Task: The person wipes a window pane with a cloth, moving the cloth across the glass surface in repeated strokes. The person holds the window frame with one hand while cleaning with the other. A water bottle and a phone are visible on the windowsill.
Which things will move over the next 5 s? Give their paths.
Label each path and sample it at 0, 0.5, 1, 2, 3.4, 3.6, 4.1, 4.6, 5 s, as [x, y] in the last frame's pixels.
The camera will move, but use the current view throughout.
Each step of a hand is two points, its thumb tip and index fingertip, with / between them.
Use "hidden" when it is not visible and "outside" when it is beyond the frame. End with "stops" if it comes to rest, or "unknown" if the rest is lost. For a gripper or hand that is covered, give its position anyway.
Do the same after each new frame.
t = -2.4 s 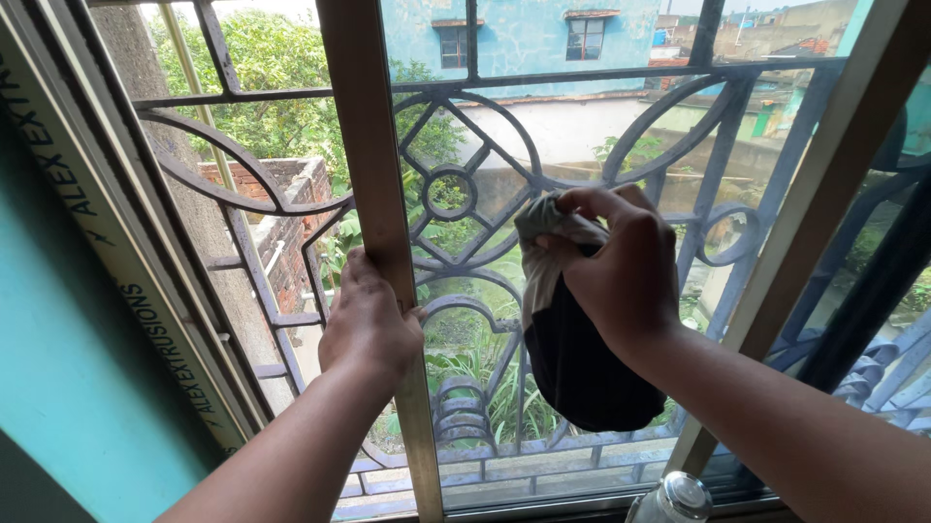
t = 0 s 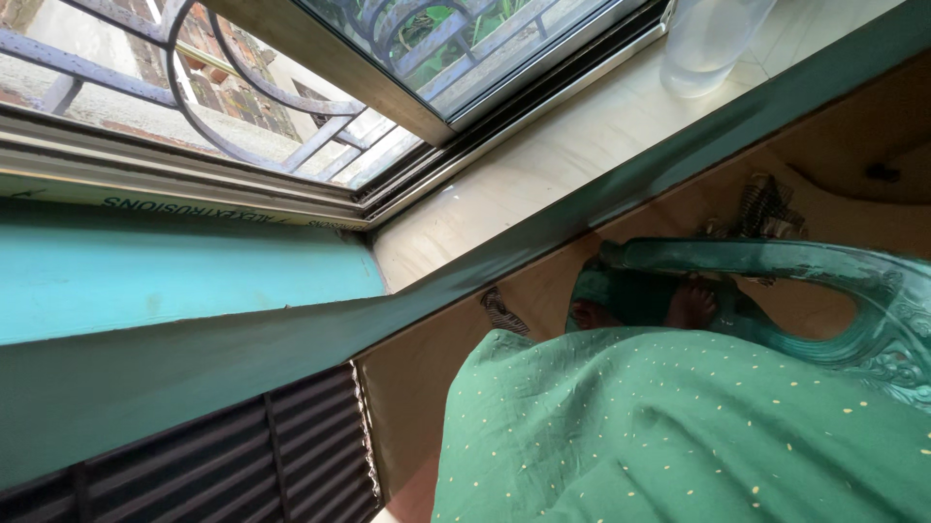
black and grey cloth: hidden hidden [916, 376] outside outside outside outside hidden hidden
right hand: [687, 270]/[702, 250] [802, 248]/[819, 199] [878, 328]/[869, 258] unknown

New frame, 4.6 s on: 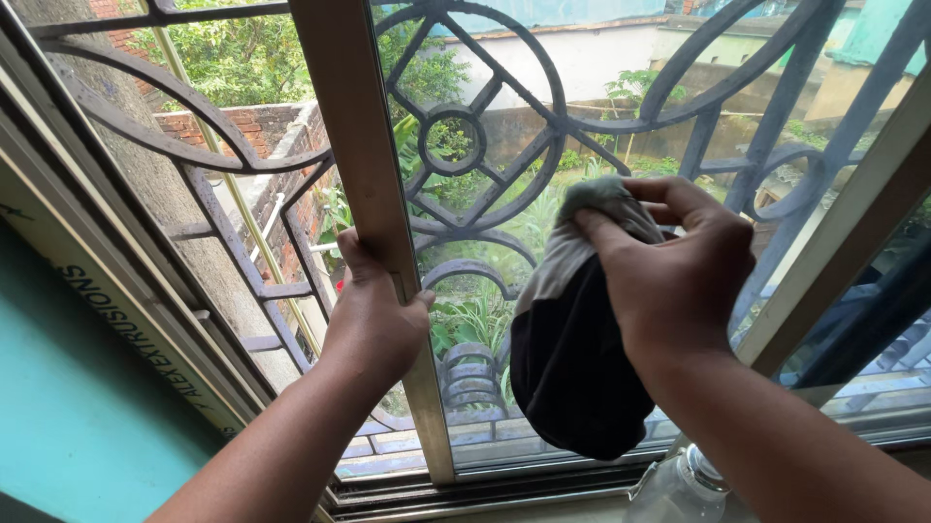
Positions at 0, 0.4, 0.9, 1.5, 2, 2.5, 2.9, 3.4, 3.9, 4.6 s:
black and grey cloth: [575, 323] [491, 343] [617, 305] [649, 287] [532, 256] [519, 264] [626, 231] [643, 242] [558, 193] [468, 291]
left hand: [427, 289]/[352, 230] [423, 291]/[340, 227] [423, 290]/[343, 235] [402, 171]/[345, 143] [401, 180]/[345, 147] [410, 179]/[351, 155] [407, 168]/[351, 155] [408, 173]/[351, 158] [413, 180]/[355, 161] [392, 209]/[349, 139]
right hand: [583, 209]/[614, 188] [460, 241]/[475, 204] [606, 188]/[630, 152] [720, 174]/[767, 155] [535, 115]/[571, 74] [491, 128]/[506, 68] [661, 69]/[700, 34] [738, 103]/[780, 96] [614, 9]/outside [419, 147]/[408, 85]

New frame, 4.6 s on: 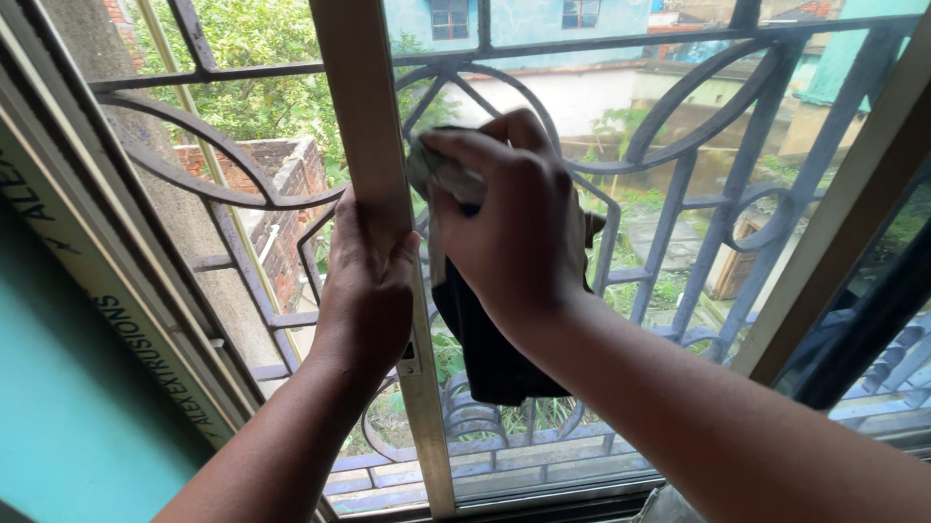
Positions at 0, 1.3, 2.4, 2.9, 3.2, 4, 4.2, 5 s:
black and grey cloth: [480, 312] [609, 290] [592, 390] [591, 382] [590, 338] [571, 296] [562, 338] [558, 426]
left hand: [407, 237]/[370, 174] [441, 262]/[384, 214] [435, 326]/[381, 305] [430, 328]/[374, 300] [433, 334]/[361, 297] [428, 354]/[345, 310] stops
right hand: [437, 182]/[430, 130] [643, 165]/[669, 128] [647, 321]/[680, 327] [643, 303]/[677, 306] [635, 246]/[675, 246] [591, 210]/[630, 203] [576, 255]/[611, 247] [570, 348]/[594, 343]

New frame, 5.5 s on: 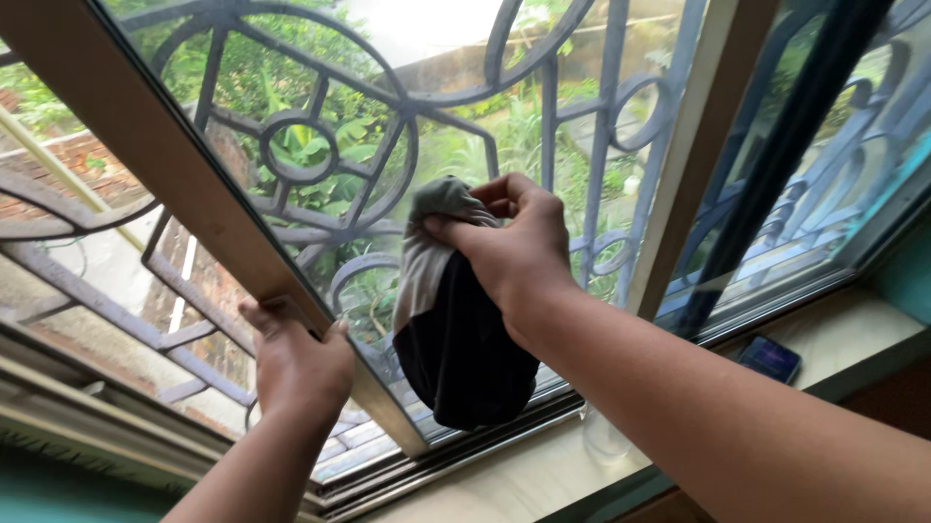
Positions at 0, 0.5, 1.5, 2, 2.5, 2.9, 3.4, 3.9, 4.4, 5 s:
black and grey cloth: [454, 312] [400, 256] [456, 361] [510, 420] [536, 411] [439, 400] [420, 320] [443, 347] [428, 289] [445, 346]
left hand: [338, 318]/[225, 303] [338, 323]/[241, 296] [335, 326]/[257, 302] [344, 325]/[247, 304] [474, 314]/[499, 340] [372, 288]/[399, 301] [329, 194]/[335, 216] [366, 224]/[355, 241] [350, 158]/[345, 174] [401, 237]/[387, 247]
right hand: [427, 222]/[464, 207] [353, 148]/[385, 112] [415, 296]/[425, 274] [480, 353]/[502, 315] [504, 338]/[514, 287] [520, 372]/[519, 313] [576, 363]/[563, 323] [596, 323]/[580, 288] [600, 296]/[587, 267] [601, 274]/[587, 246]

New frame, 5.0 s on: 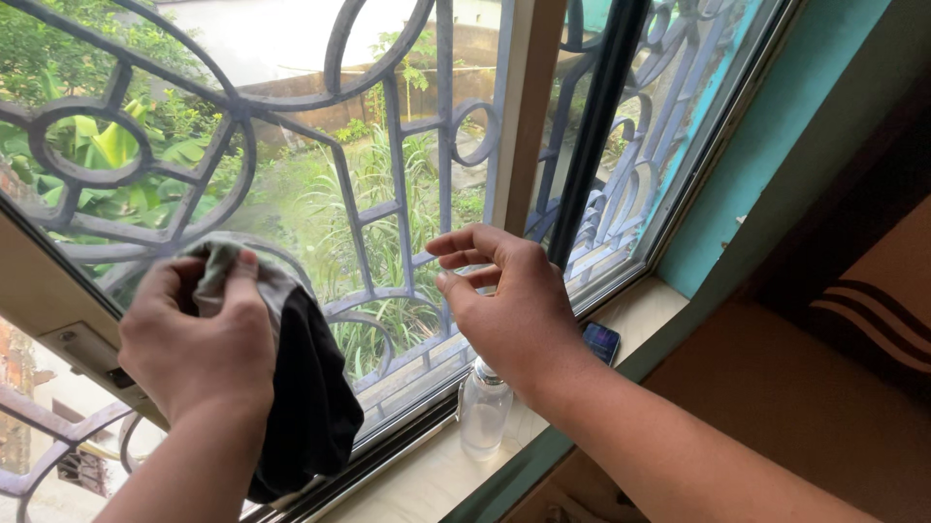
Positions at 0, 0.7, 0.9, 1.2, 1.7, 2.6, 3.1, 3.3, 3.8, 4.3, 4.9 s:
black and grey cloth: [298, 370] [317, 275] [318, 306] [325, 340] [331, 328] [354, 276] [408, 272] [446, 224] [478, 222] [489, 285] [402, 278]
left hand: [239, 258]/[223, 270] [223, 132]/[207, 145] [248, 172]/[234, 179] [275, 220]/[255, 226] [291, 202]/[267, 211] [326, 146]/[295, 141] [384, 150]/[357, 150] [417, 99]/[393, 97] [480, 111]/[458, 92] [492, 191]/[484, 178] [358, 177]/[355, 146]
right hand: [442, 279]/[429, 256] [455, 266]/[444, 243] [452, 253]/[441, 231] [450, 250]/[437, 228] [475, 239]/[462, 222] [504, 111]/[512, 99] [495, 148]/[547, 110] [501, 142]/[551, 106] [512, 144]/[566, 95] stops

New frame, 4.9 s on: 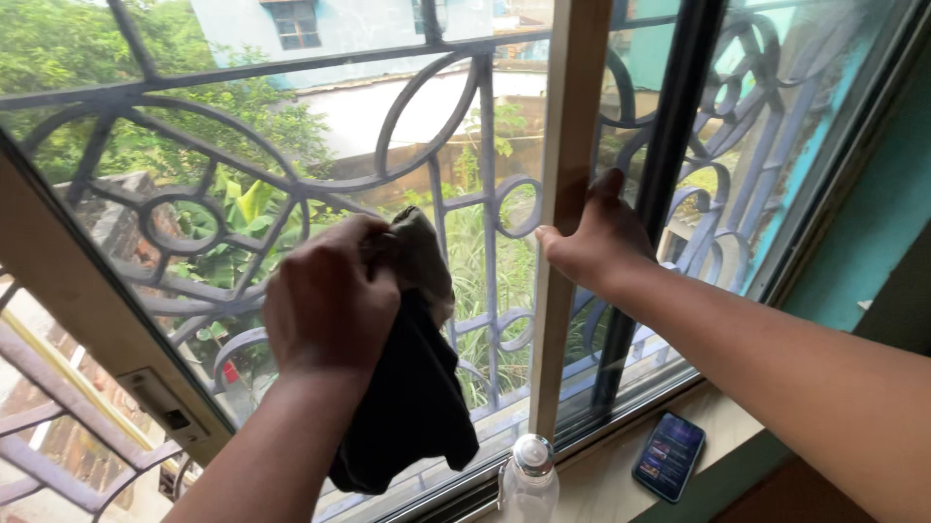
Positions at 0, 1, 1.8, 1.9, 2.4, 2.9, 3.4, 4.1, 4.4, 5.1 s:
black and grey cloth: [407, 363] outside [365, 402] [352, 405] [208, 466] [199, 494] [231, 501] [377, 398] [383, 394] [231, 418]
left hand: [375, 262]/[377, 232] [280, 461]/[301, 454] [125, 360]/[77, 343] [125, 363]/[84, 338] [114, 373]/[88, 338] [110, 377]/[88, 340] [120, 372]/[98, 341] [105, 365]/[95, 342] stops
right hand: [541, 232]/[606, 179] [303, 507]/[321, 472] [342, 307]/[356, 287] [328, 304]/[343, 282] [161, 349]/[193, 323] [178, 372]/[214, 347] [220, 383]/[257, 365] [404, 316]/[413, 300] [413, 316]/[420, 302] [197, 298]/[236, 284]

